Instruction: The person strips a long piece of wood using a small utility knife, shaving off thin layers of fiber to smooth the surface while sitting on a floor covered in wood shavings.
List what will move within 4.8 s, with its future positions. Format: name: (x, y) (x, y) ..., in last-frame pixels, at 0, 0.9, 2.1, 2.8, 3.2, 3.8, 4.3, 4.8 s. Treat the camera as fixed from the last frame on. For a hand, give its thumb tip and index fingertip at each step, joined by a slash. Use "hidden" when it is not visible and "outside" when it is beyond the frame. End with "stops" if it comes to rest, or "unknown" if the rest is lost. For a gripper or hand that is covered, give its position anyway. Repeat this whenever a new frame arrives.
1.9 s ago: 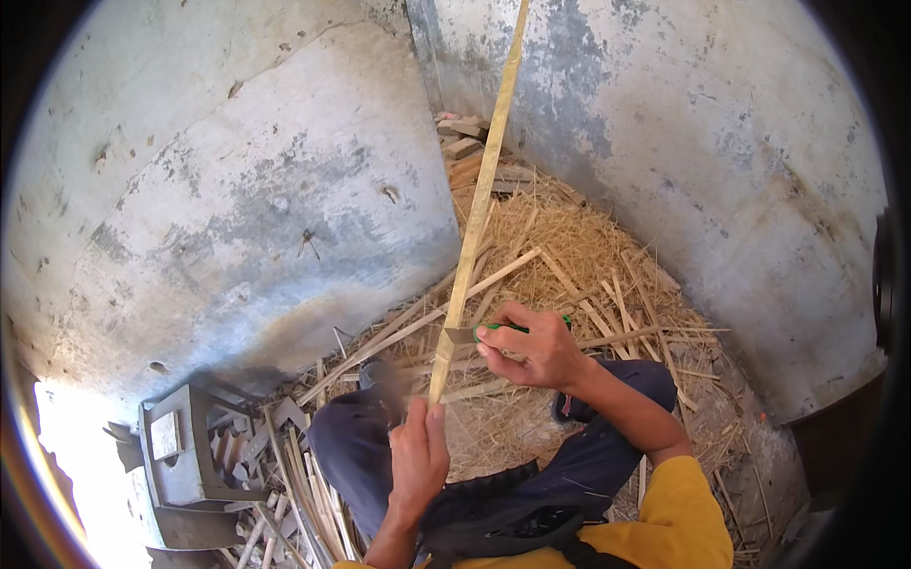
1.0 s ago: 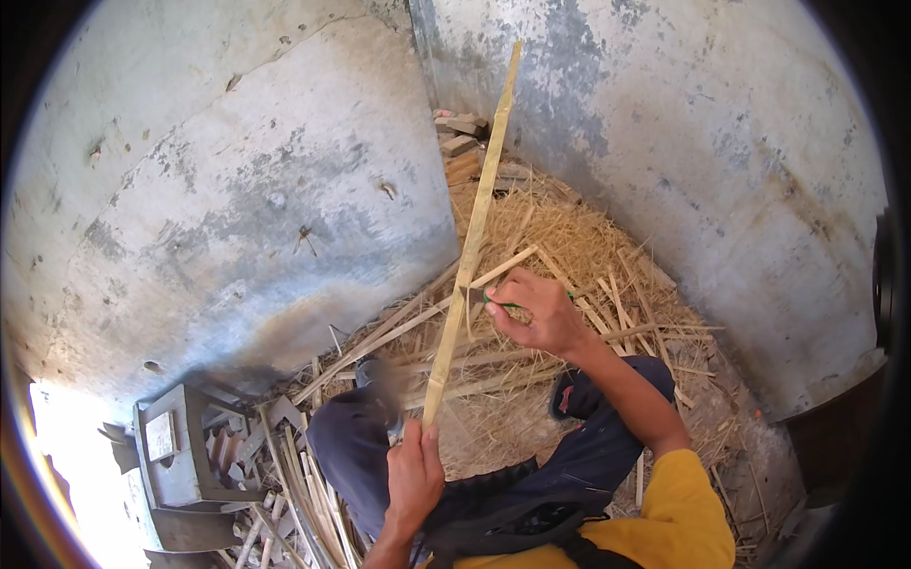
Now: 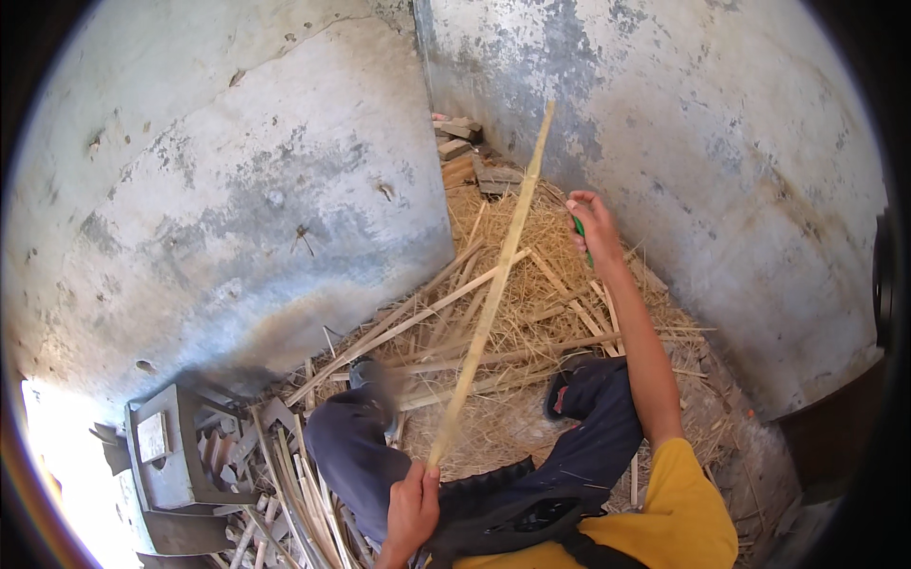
long bamboo strip: (494, 296) (524, 232) (477, 204) (470, 208) (471, 219) (473, 242) (472, 265) (476, 289)
green utility knife: (579, 229) (550, 262) (493, 347) (503, 340) (505, 334) (509, 310) (512, 300) (524, 272)
left hand: (434, 469)/(430, 481) (457, 390)/(476, 415) (435, 371)/(461, 400) (434, 371)/(451, 397) (434, 380)/(448, 404) (436, 403)/(445, 422) (435, 418)/(443, 441) (439, 439)/(445, 451)
right hand: (570, 203)/(567, 204) (532, 247)/(516, 229) (473, 368)/(473, 345) (470, 360)/(468, 338) (471, 353)/(469, 330) (479, 325)/(479, 306) (485, 310)/(485, 292) (497, 277)/(499, 265)

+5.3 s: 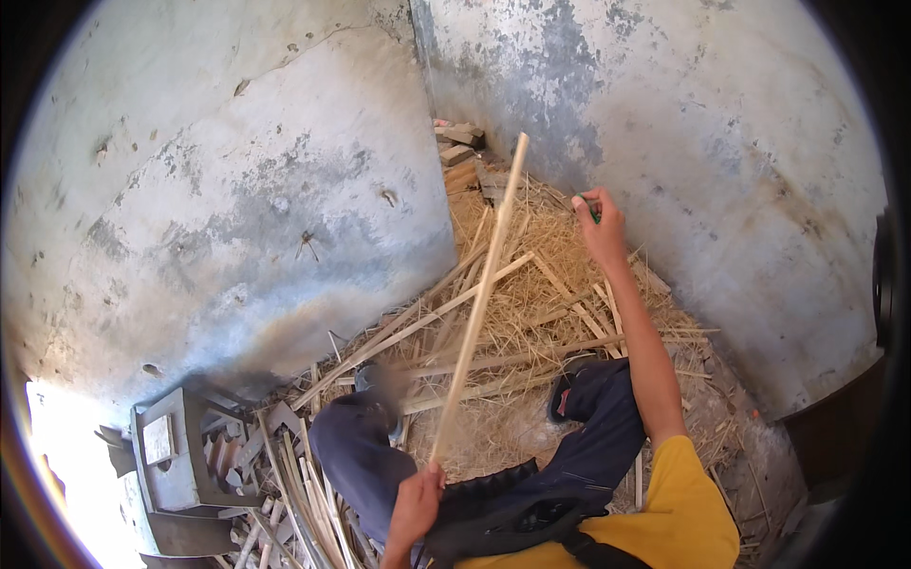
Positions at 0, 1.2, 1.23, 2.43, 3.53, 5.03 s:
long bamboo strip: (481, 303) (488, 224) (488, 224) (468, 229) (489, 296) (482, 222)
green utility knife: (594, 213) (490, 359) (490, 359) (488, 335) (543, 223) (484, 365)
left hand: (430, 465)/(441, 486) (448, 391)/(448, 395) (448, 391)/(448, 394) (440, 400)/(442, 409) (445, 463)/(443, 472) (447, 399)/(442, 404)
right hand: (574, 197)/(577, 199) (479, 377)/(481, 353) (478, 377)/(481, 353) (475, 348)/(478, 326) (534, 221)/(534, 216) (471, 382)/(473, 360)

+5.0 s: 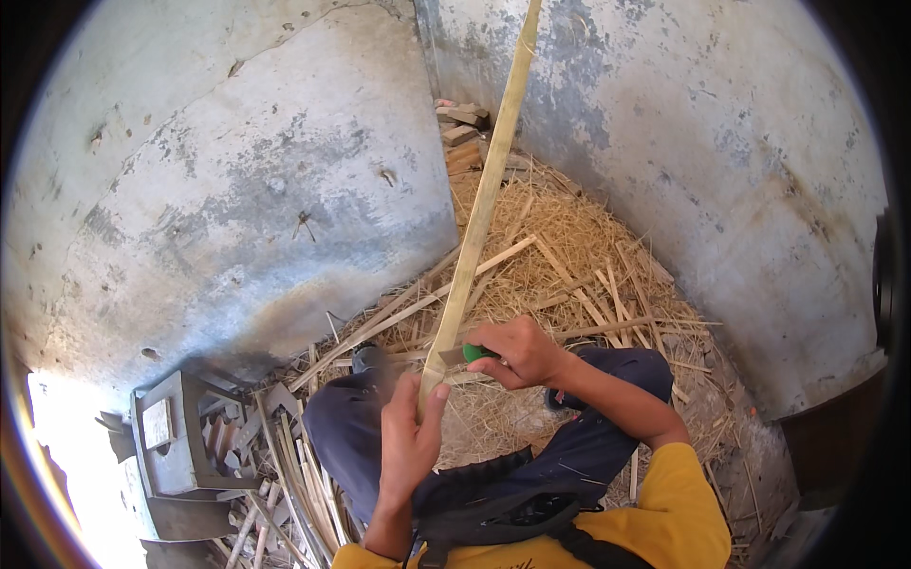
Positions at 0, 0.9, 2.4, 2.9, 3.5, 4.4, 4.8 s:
long bamboo strip: (484, 203) (468, 203) (485, 284) (485, 269) (433, 203) (492, 247) (482, 255)
green utility knife: (481, 353) (475, 352) (539, 205) (531, 252) (606, 227) (567, 236) (549, 241)
left hand: (442, 386)/(437, 391) (439, 380)/(435, 391) (438, 463)/(431, 468) (431, 446)/(430, 455) (346, 378)/(335, 389) (354, 312)/(345, 304) (464, 252)/(462, 272)
right hand: (467, 370)/(470, 347) (460, 363)/(462, 342) (528, 203)/(530, 201) (514, 230)/(493, 232) (607, 183)/(588, 180) (533, 215)/(527, 214) (508, 234)/(511, 235)

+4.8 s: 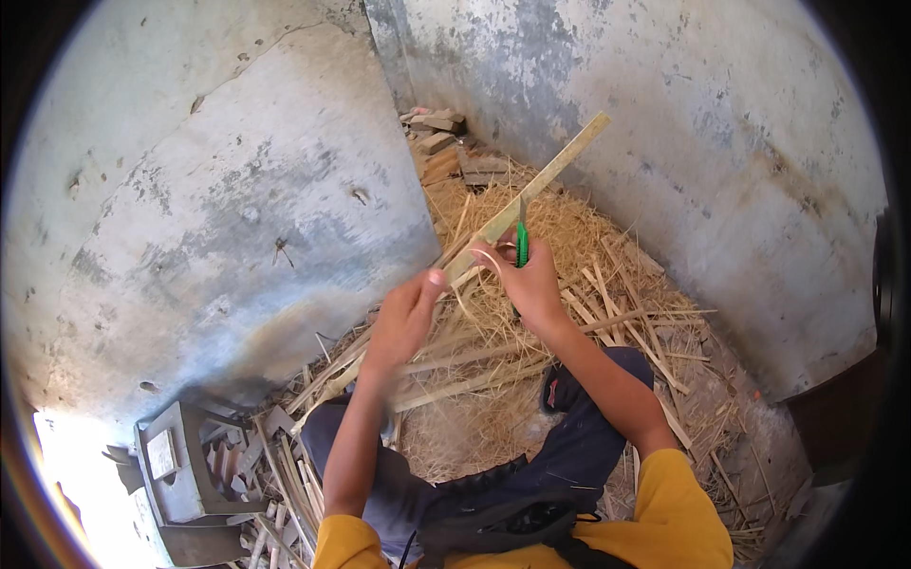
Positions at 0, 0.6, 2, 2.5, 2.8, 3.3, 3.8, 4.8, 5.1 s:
long bamboo strip: (453, 270) (439, 273) (412, 273) stops
green utility knife: (521, 250) (508, 257) (460, 283) (448, 294) (447, 297) (444, 299) (444, 297) (452, 290) (451, 290)
left hand: (433, 269)/(435, 288) (418, 277)/(419, 307) (388, 285)/(405, 298) (384, 290)/(409, 300) (383, 291)/(408, 301) (387, 292)/(410, 301) (387, 292)/(410, 296) (397, 287)/(412, 293) (396, 285)/(412, 292)
right hand: (477, 247)/(481, 247) (451, 272)/(458, 238) (452, 290)/(451, 289) (441, 298)/(441, 295) (438, 303)/(440, 299) (436, 305)/(442, 297) (438, 303)/(444, 296) (442, 296)/(457, 290) (440, 296)/(455, 292)

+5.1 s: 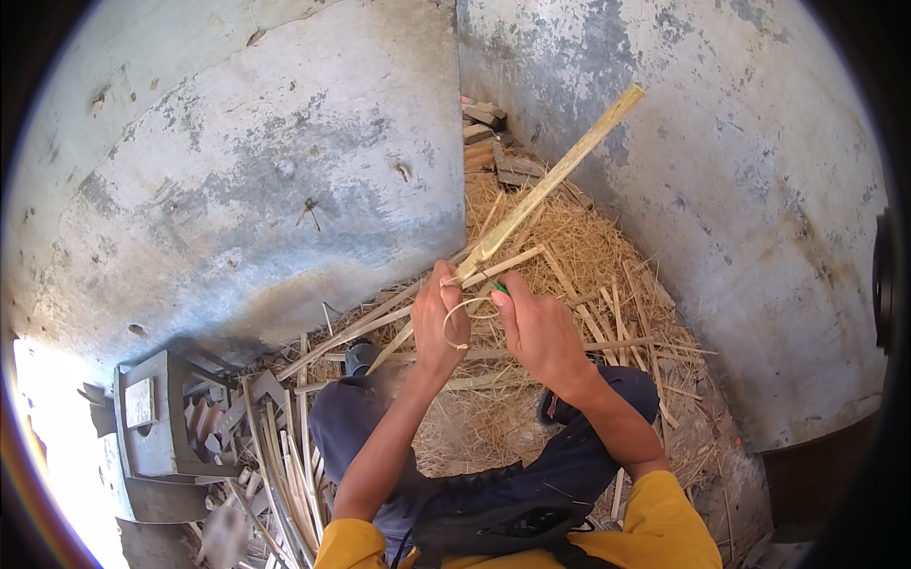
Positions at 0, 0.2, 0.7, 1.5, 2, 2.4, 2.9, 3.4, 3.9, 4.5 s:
long bamboo strip: (468, 266) (469, 266) (475, 268) (473, 263) (472, 267) (476, 267) (473, 268) (467, 267) (479, 266) (494, 274)
green utility knife: (504, 290) (505, 290) (510, 287) (507, 276) (504, 276) (507, 277) (507, 273) (502, 274) (563, 259) (645, 244)
left hand: (445, 274)/(455, 283) (446, 275)/(456, 283) (463, 284)/(465, 282) (466, 285)/(469, 275) (471, 293)/(471, 280) (478, 300)/(473, 278) (484, 307)/(468, 275) (487, 303)/(463, 268) (523, 328)/(470, 259) (455, 333)/(434, 266)
right hand: (494, 295)/(505, 293) (495, 295)/(507, 292) (499, 293)/(520, 295) (496, 278)/(509, 275) (493, 276)/(501, 267) (495, 275)/(503, 264) (493, 275)/(496, 262) (491, 277)/(491, 271) (537, 250)/(528, 225) (651, 206)/(640, 204)

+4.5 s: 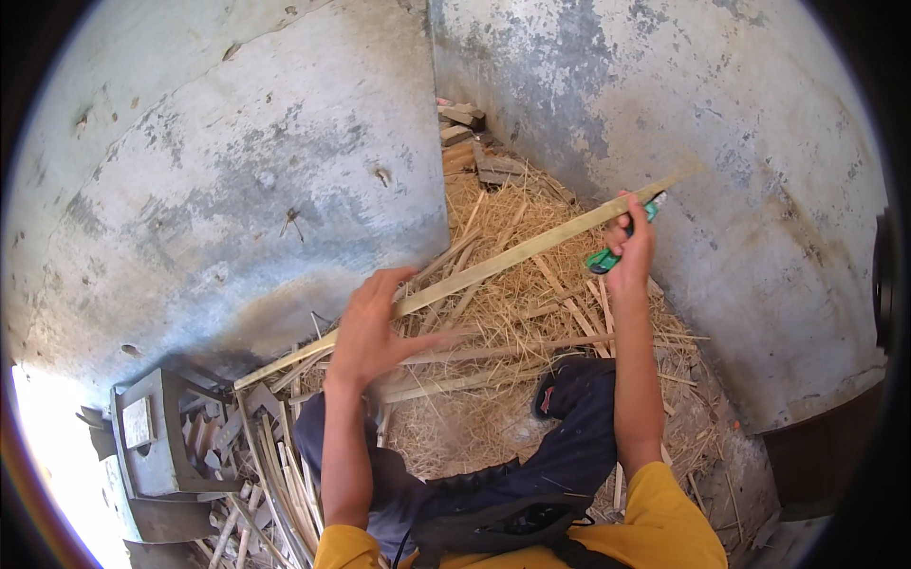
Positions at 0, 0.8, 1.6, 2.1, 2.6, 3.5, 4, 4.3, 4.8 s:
long bamboo strip: (477, 273) (472, 215) (510, 210) (497, 212) (500, 212) (547, 233) (554, 236) (521, 222) (492, 212)
green utility knife: (626, 235) (612, 238) (488, 293) (484, 285) (489, 278) (594, 223) (588, 247) (559, 260) (496, 298)
left hand: (440, 333)/(416, 268) (400, 284)/(400, 286) (456, 308)/(461, 289) (453, 308)/(454, 300) (453, 306)/(455, 299) (468, 324)/(466, 322) (485, 332)/(478, 325) (475, 323)/(471, 325) (465, 319)/(464, 315)
right hand: (630, 197)/(619, 195) (619, 221)/(610, 207) (483, 306)/(486, 279) (482, 296)/(484, 271) (490, 289)/(492, 264) (581, 219)/(587, 207) (556, 229)/(557, 215) (544, 262)/(562, 230) (481, 315)/(489, 301)

